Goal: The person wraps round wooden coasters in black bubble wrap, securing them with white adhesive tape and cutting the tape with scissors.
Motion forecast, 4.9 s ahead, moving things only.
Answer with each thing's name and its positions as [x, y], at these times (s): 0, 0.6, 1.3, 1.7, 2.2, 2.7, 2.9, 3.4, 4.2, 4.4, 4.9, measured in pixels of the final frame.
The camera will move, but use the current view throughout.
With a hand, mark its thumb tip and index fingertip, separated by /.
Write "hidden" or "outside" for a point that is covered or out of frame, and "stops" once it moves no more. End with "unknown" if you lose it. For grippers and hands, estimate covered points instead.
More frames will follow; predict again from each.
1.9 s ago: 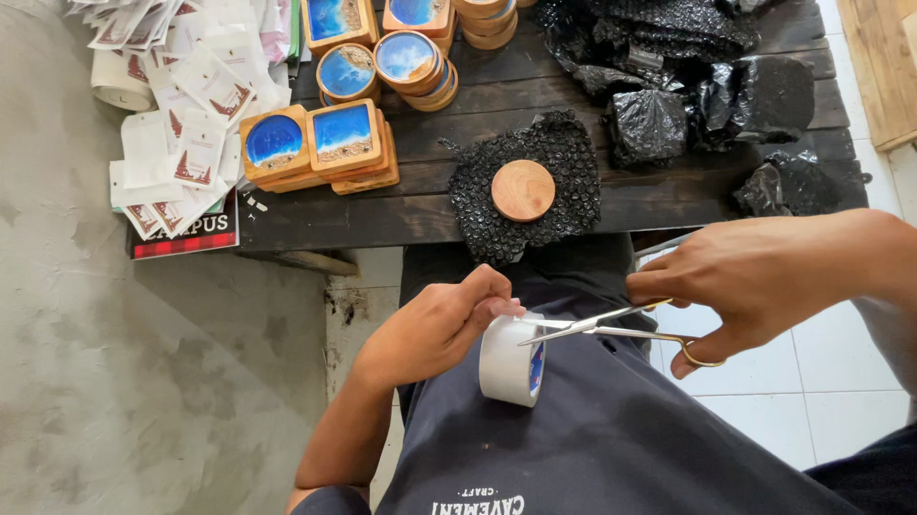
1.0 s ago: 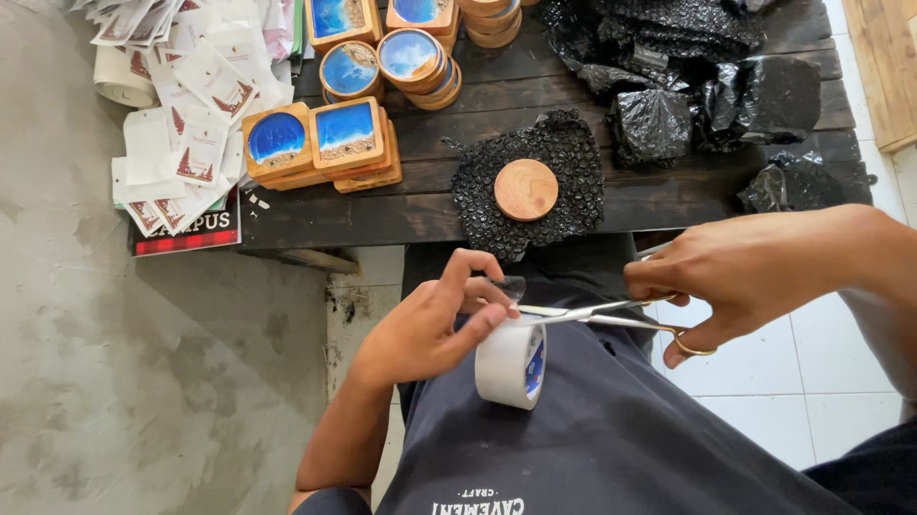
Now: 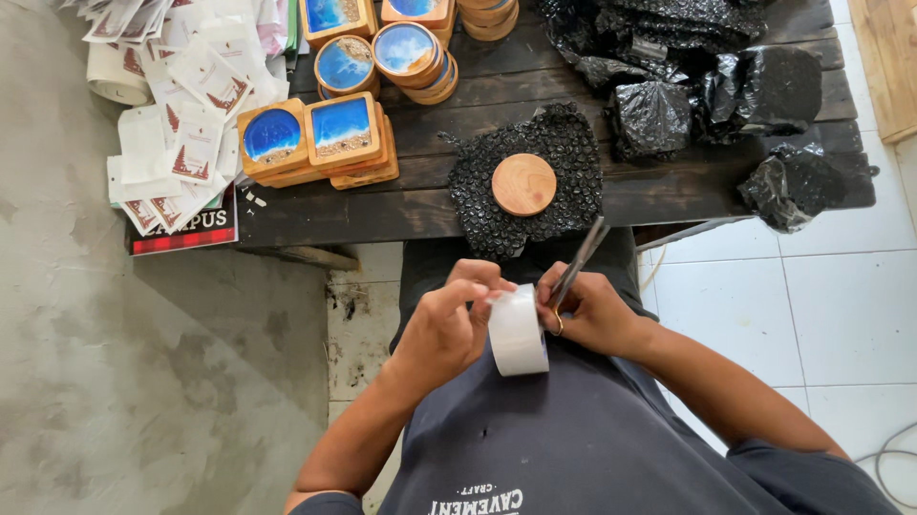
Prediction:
gold-handled scissors: [573, 269] [579, 286] [592, 276] [586, 273] [735, 159] [840, 104] [816, 114] [814, 118] [809, 129] stops
small piece of clear tape: [494, 293] [515, 254] [513, 245] [507, 243] [489, 236] [489, 237] [490, 236] [496, 228] [486, 210] [460, 220] [456, 217]
small piece of clear tape: hidden hidden hidden [515, 279] [508, 264] hidden hidden hidden [555, 191] [542, 215] [549, 210]
left hand: [499, 298]/[486, 295] [502, 258]/[497, 232] [507, 264]/[502, 244] [505, 261]/[496, 242] [497, 266]/[480, 236] [501, 270]/[479, 236] [503, 274]/[481, 237] [505, 269]/[486, 229] [512, 294]/[473, 211] [493, 285]/[449, 216] [494, 290]/[441, 212]
right hand: [531, 313]/[540, 302] [560, 329]/[563, 311] [653, 319]/[655, 256] [640, 296]/[651, 262] [771, 220]/[761, 169] [814, 126]/[844, 121] [810, 122]/[823, 112] [776, 89]/[778, 101] [545, 287]/[560, 204] [515, 349]/[538, 226] [524, 359]/[544, 217]

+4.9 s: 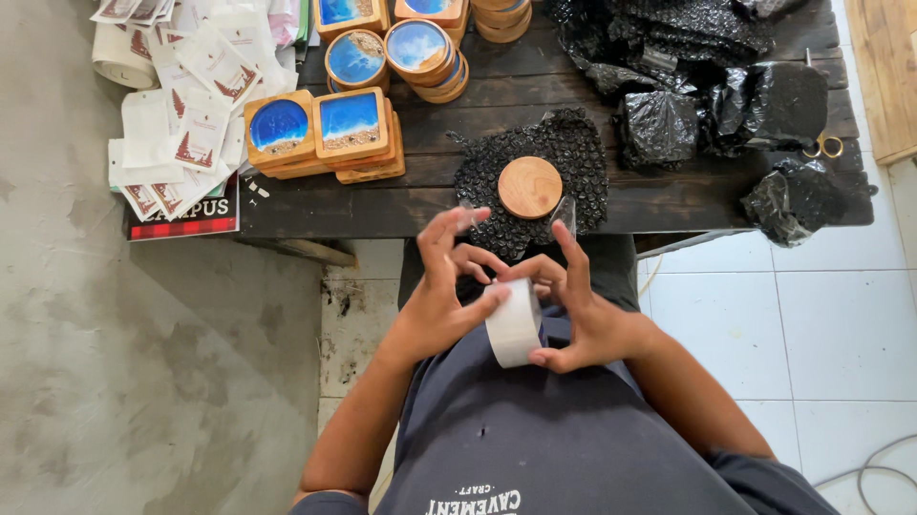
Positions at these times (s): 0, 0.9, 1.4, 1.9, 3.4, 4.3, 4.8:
roll of white adhesive tape: [513, 323] [543, 76] stops
round wooden coaster: [530, 187] [530, 187] [530, 187] [504, 197] hidden hidden hidden
black bubble wrap sheet: [532, 182] [532, 182] [526, 190] [499, 189] [502, 180] stops
small piece of clear tape: [471, 216] [430, 191] [433, 175] [417, 162] [467, 155] [474, 165] [462, 190]
small piece of clear tape: [565, 213] [601, 146] [618, 116] [537, 154] [521, 129] [539, 125] [532, 125]
left hand: [506, 291]/[456, 209] [464, 235]/[422, 197] [482, 225]/[420, 181] [466, 208]/[405, 170] [495, 207]/[460, 158] [503, 210]/[465, 164] [500, 220]/[452, 186]
right hand: [532, 361]/[558, 220] [540, 84]/[589, 4] [578, 194]/[629, 133] [542, 219]/[551, 158] [514, 210]/[534, 139] [511, 207]/[544, 134] [512, 201]/[539, 136]

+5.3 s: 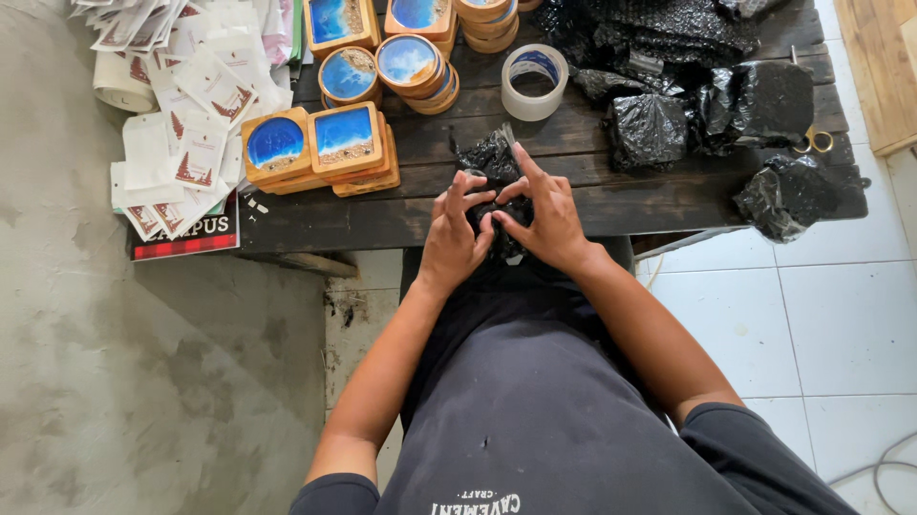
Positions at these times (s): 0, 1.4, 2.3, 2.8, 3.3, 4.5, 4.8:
black bubble wrap sheet: [491, 189] [490, 191] [492, 195] [497, 195] [498, 195] [501, 208] [505, 216]
small piece of clear tape: [466, 173] [458, 160] [470, 166] [470, 181] [499, 199] [507, 109] [504, 133]
small piece of clear tape: [507, 136] [487, 210] [492, 205] [497, 205] hidden hidden hidden
left hand: [489, 213]/[457, 171] [501, 222]/[447, 161] [506, 219]/[459, 165] [505, 221]/[456, 182] [521, 235]/[491, 192] [484, 190]/[479, 171] [489, 198]/[492, 184]
right hand: [496, 215]/[520, 146] [496, 204]/[511, 202] [507, 194]/[537, 190] [515, 198]/[537, 190] [506, 207]/[511, 192] [514, 197]/[519, 118] [519, 213]/[516, 140]

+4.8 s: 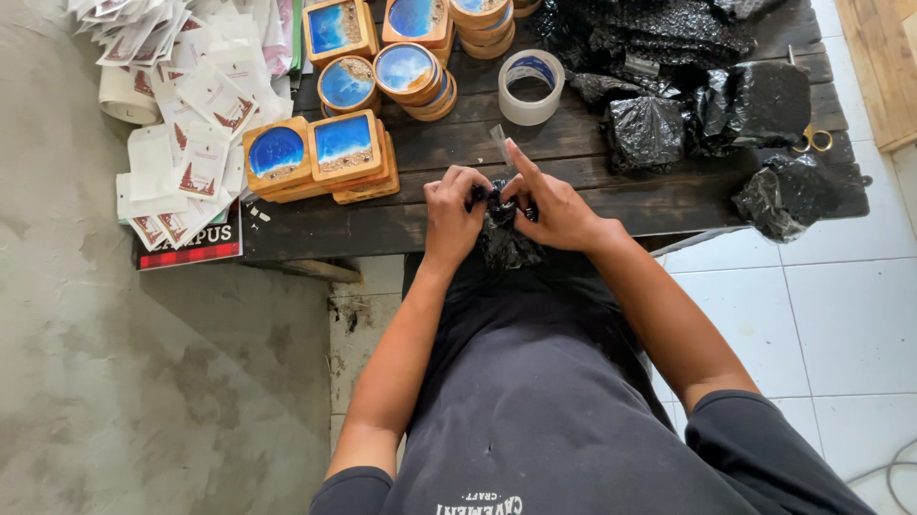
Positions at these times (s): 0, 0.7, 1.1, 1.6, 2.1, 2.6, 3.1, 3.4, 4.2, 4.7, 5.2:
black bubble wrap sheet: [502, 219] [506, 222] [509, 224] [515, 226] [513, 231] [510, 236] [507, 234] [513, 232] [506, 228] [504, 221] [501, 216]
small piece of clear tape: [499, 137] [532, 130] [537, 131] [529, 197] [518, 220] [505, 217] hidden hidden hidden hidden hidden
left hand: [486, 202]/[488, 187] [505, 220]/[501, 197] [497, 217]/[498, 203] [499, 223]/[498, 212] [503, 222]/[498, 213] [495, 220]/[500, 217] [501, 212]/[494, 213] [501, 215]/[503, 213] [497, 260]/[515, 241] [496, 229]/[492, 221] [511, 233]/[498, 236]
right hand: [516, 215]/[511, 143] [515, 210]/[535, 135] [518, 211]/[543, 138] [538, 199]/[536, 184] [520, 218]/[530, 213] [508, 228]/[524, 222] [509, 227]/[535, 218] [520, 220]/[551, 237] [551, 253]/[525, 238] [521, 229]/[528, 210] [521, 225]/[528, 214]

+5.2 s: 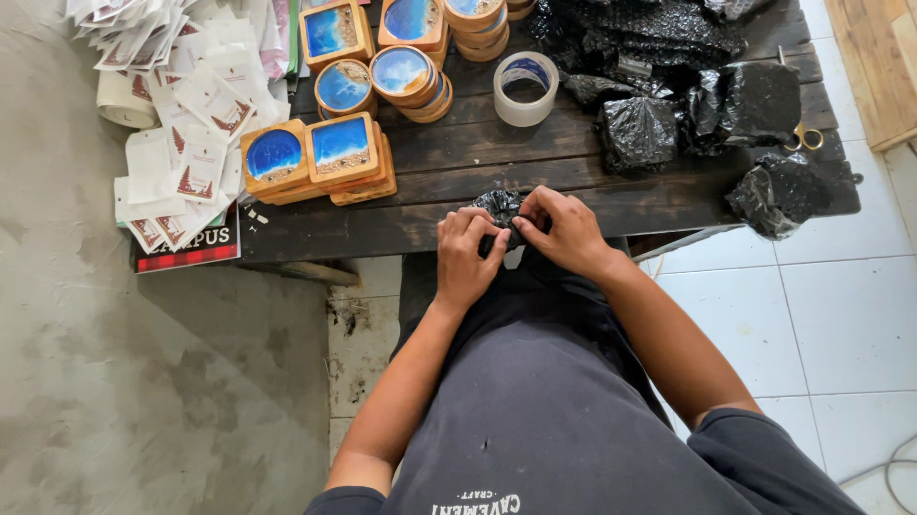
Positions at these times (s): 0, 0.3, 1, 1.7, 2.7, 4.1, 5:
roll of white adhesive tape: [526, 90] [526, 90] [520, 103] [526, 223] [535, 333] [531, 334] [535, 345]
gold-handled scissors: [802, 136] [802, 136] [802, 136] [802, 136] [802, 136] [859, 104] [608, 319]
black bubble wrap sheet: [499, 216] [501, 212] [500, 194] [485, 205] stops
left hand: [508, 232]/[496, 236] [498, 226]/[490, 190] [496, 201]/[497, 172] [504, 215]/[497, 210] [524, 291]/[519, 291] [524, 286]/[531, 289] [533, 300]/[536, 302]
right hand: [519, 225]/[526, 214] [518, 218]/[523, 202] [532, 137]/[542, 123] [535, 261]/[552, 240] [539, 375]/[548, 363] [851, 106]/[864, 92] [676, 364]/[675, 309]

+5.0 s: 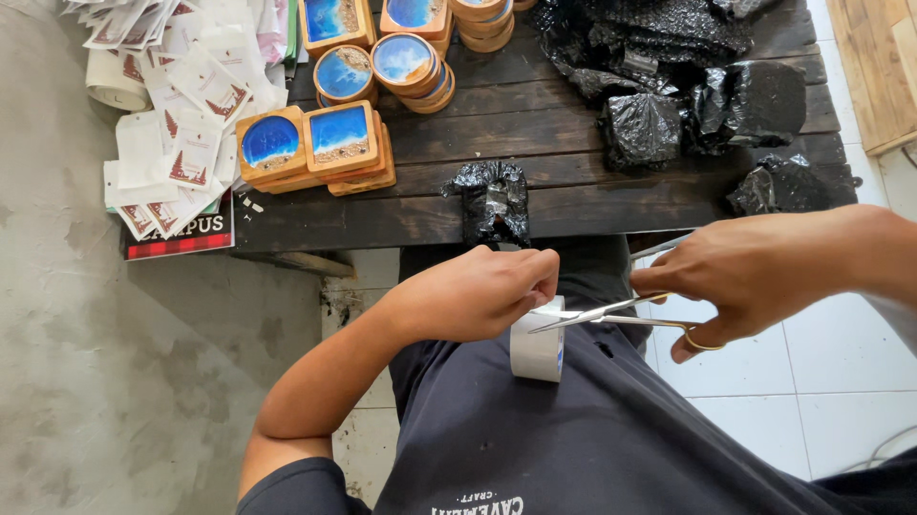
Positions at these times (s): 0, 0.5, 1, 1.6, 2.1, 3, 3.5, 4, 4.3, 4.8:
roll of white adhesive tape: [537, 340] [534, 340] [539, 334] [535, 332] [536, 331] [415, 227] [404, 203] stops
gold-handled scissors: [609, 315] [610, 313] [720, 210] [805, 130] stops
black bubble wrap sheet: [491, 202] [491, 202] [491, 202] [491, 202] [491, 202] [494, 197] [488, 196] [500, 186] [506, 181] [507, 182]
small piece of clear tape: hidden [551, 287] [550, 271] [535, 256] [550, 246] [538, 189] [513, 139] [528, 127] [534, 115] [543, 103]
left hand: [535, 294]/[538, 297] [537, 290]/[541, 283] [557, 305]/[548, 266] [544, 312]/[535, 249] [552, 310]/[546, 235] [429, 258]/[415, 248] [435, 232]/[405, 207] [497, 210]/[495, 199] [500, 196]/[499, 188] [507, 204]/[502, 202]

